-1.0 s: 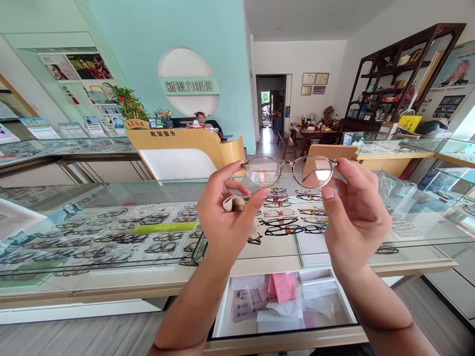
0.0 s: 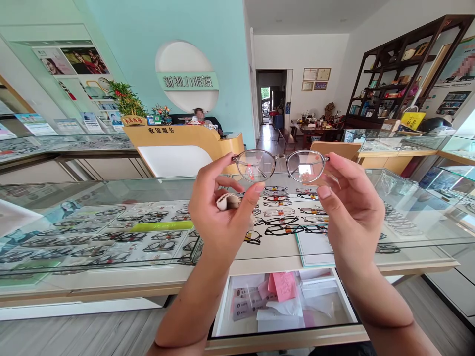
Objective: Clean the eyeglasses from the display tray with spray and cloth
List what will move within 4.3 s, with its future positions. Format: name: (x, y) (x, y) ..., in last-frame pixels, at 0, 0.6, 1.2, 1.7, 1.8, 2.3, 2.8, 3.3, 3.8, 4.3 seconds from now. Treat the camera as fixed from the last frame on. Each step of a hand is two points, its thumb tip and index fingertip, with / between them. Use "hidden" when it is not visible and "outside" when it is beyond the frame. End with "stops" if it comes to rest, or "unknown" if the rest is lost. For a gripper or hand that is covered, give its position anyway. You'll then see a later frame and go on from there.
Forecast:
round translucent-framed eyeglasses: (281, 164) (277, 157) (274, 148) (266, 116) (266, 116) (265, 125) (267, 129) (267, 129) (271, 131) (266, 129)
beige cleaning cloth: (228, 202) (231, 191) (233, 177) (226, 149) (226, 147) (231, 148) (233, 149) (233, 150) (237, 152) (234, 149)
left hand: (263, 184)/(235, 158) (260, 176)/(235, 151) (258, 164)/(235, 140) (252, 136)/(229, 110) (253, 135)/(231, 111) (252, 141)/(235, 120) (254, 144)/(240, 123) (254, 144)/(239, 121) (258, 146)/(243, 125) (252, 143)/(242, 123)
right hand: (319, 191)/(333, 157) (313, 182)/(322, 150) (308, 172)/(315, 139) (299, 149)/(307, 109) (297, 148)/(305, 109) (293, 148)/(298, 119) (289, 151)/(292, 125) stops

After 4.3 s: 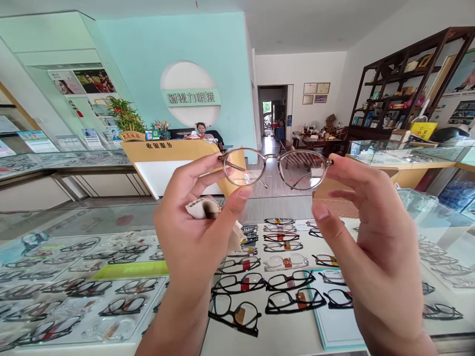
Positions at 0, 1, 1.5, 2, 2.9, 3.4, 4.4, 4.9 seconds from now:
round translucent-framed eyeglasses: (272, 166) (279, 166) (273, 169) (274, 167) (283, 174) (282, 171) (287, 176) (285, 175)
beige cleaning cloth: (208, 209) (230, 206) (224, 211) (220, 202) (227, 203) (228, 202) (240, 214) (251, 220)
left hand: (247, 190)/(225, 156) (271, 191)/(229, 159) (270, 202)/(216, 163) (267, 189)/(237, 188) (276, 196)/(243, 196) (276, 199)/(243, 178) (275, 203)/(233, 168) (266, 194)/(239, 173)
right hand: (317, 213)/(327, 166) (303, 200)/(315, 157) (301, 204)/(315, 162) (340, 180)/(336, 159) (346, 174)/(338, 169) (346, 170)/(334, 168) (344, 169)/(333, 168) (348, 171)/(335, 173)

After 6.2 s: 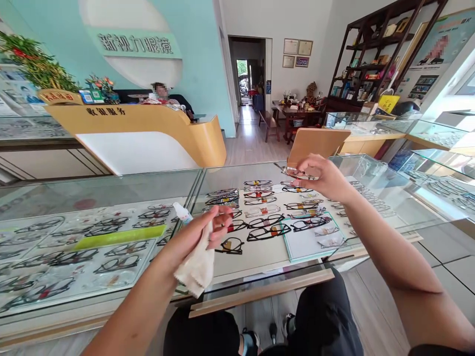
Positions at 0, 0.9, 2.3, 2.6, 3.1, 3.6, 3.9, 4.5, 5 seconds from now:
round translucent-framed eyeglasses: (298, 174) (294, 187) hidden (301, 185) stops
beige cleaning cloth: (197, 265) (180, 280) (184, 301) (180, 264) (174, 263) stops
left hand: (221, 207)/(230, 212) (182, 241)/(180, 243) (188, 269)/(187, 267) (185, 257)/(187, 255) (179, 258)/(180, 257) stops
right hand: (293, 182)/(301, 177) (301, 196)/(300, 195) (275, 194)/(270, 191) (275, 196)/(270, 194) (275, 198)/(270, 195) (269, 203)/(264, 202) (269, 204)/(263, 202) stops

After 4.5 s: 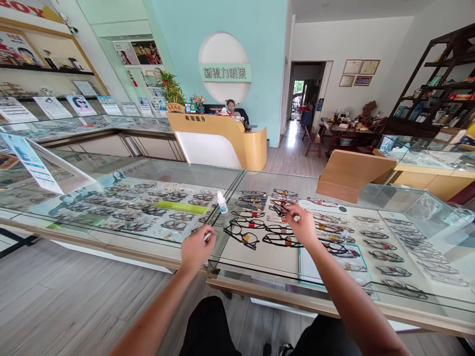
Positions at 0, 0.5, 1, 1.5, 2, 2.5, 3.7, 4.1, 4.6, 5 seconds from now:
black eyeglasses with yellow tag: (280, 209) (280, 210) (281, 209) (288, 202) (283, 154) (286, 159) (296, 154) (307, 147) (315, 143) (319, 140)
beige cleaning cloth: (208, 236) (208, 238) (207, 238) (223, 221) (254, 174) (256, 157) (250, 157) (275, 169) (276, 165) (276, 171)
left hand: (211, 234)/(212, 235) (211, 235)/(212, 236) (210, 234)/(212, 235) (234, 213)/(235, 216) (286, 157)/(286, 156) (285, 163)/(281, 161) (260, 142)/(254, 137) (287, 168)/(297, 166) (289, 166)/(290, 166) (292, 173)/(294, 163)
right hand: (288, 213)/(284, 211) (286, 214)/(282, 212) (290, 213)/(284, 209) (295, 208)/(285, 205) (291, 160)/(278, 163) (285, 161)/(289, 161) (299, 152)/(299, 159) (309, 145)/(310, 153) (313, 142)/(315, 151) (318, 139)/(317, 149)

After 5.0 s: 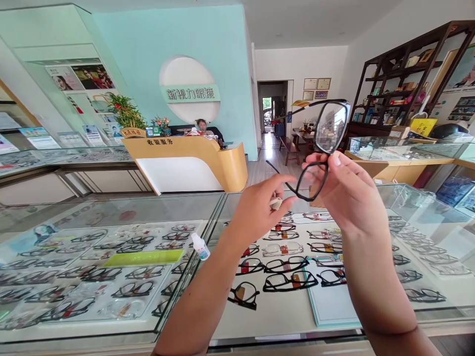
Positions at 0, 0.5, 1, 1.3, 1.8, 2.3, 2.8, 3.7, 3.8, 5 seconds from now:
black eyeglasses with yellow tag: (323, 153) (357, 153) (361, 161) (365, 157) (308, 192) (278, 214) (276, 218) (285, 207) (288, 205) (303, 195)
beige cleaning cloth: (276, 203) (186, 290) (169, 288) stops
small white spray bottle: (200, 246) (200, 246) (203, 245) (203, 241) (250, 203) (246, 219) (256, 215) (222, 200) (197, 200) (198, 219)
left hand: (291, 197)/(292, 184) (202, 247)/(202, 243) (203, 256)/(195, 237) (217, 245)/(211, 242) (255, 204)/(256, 207) (234, 201)/(254, 229) (263, 210)/(261, 225) (225, 194)/(227, 202) (205, 196)/(205, 200) (190, 213)/(169, 208)
right hand: (328, 154)/(325, 165) (367, 153)/(360, 156) (384, 157)/(371, 160) (382, 162)/(364, 162) (310, 194)/(310, 196) (279, 216)/(282, 219) (277, 219)/(279, 222) (288, 207)/(291, 211) (292, 204)/(295, 208) (308, 194)/(308, 198)

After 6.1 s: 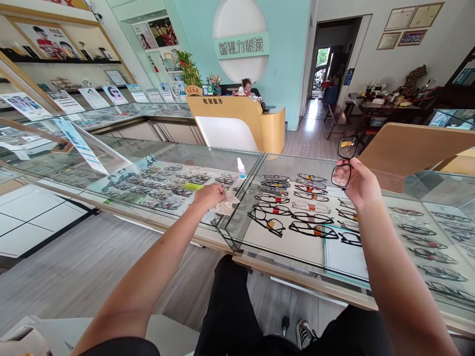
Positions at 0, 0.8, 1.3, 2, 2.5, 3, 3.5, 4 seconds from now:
black eyeglasses with yellow tag: (345, 161) (341, 161) (332, 163) (321, 167) (327, 164) (329, 165) (331, 165) (331, 162)
beige cleaning cloth: (226, 203) (243, 165) (314, 163) (309, 178) (309, 179) (315, 179) (319, 181) (314, 180)
left hand: (225, 196)/(222, 195) (233, 137)/(227, 147) (301, 144)/(290, 156) (303, 165)/(300, 168) (307, 167)/(303, 169) (312, 172)/(313, 174) (321, 178)/(320, 181) (323, 179)/(308, 171)
right hand: (350, 160)/(350, 165) (348, 160)/(347, 165) (340, 160)/(334, 165) (328, 165)/(327, 171) (330, 162)/(329, 167) stops

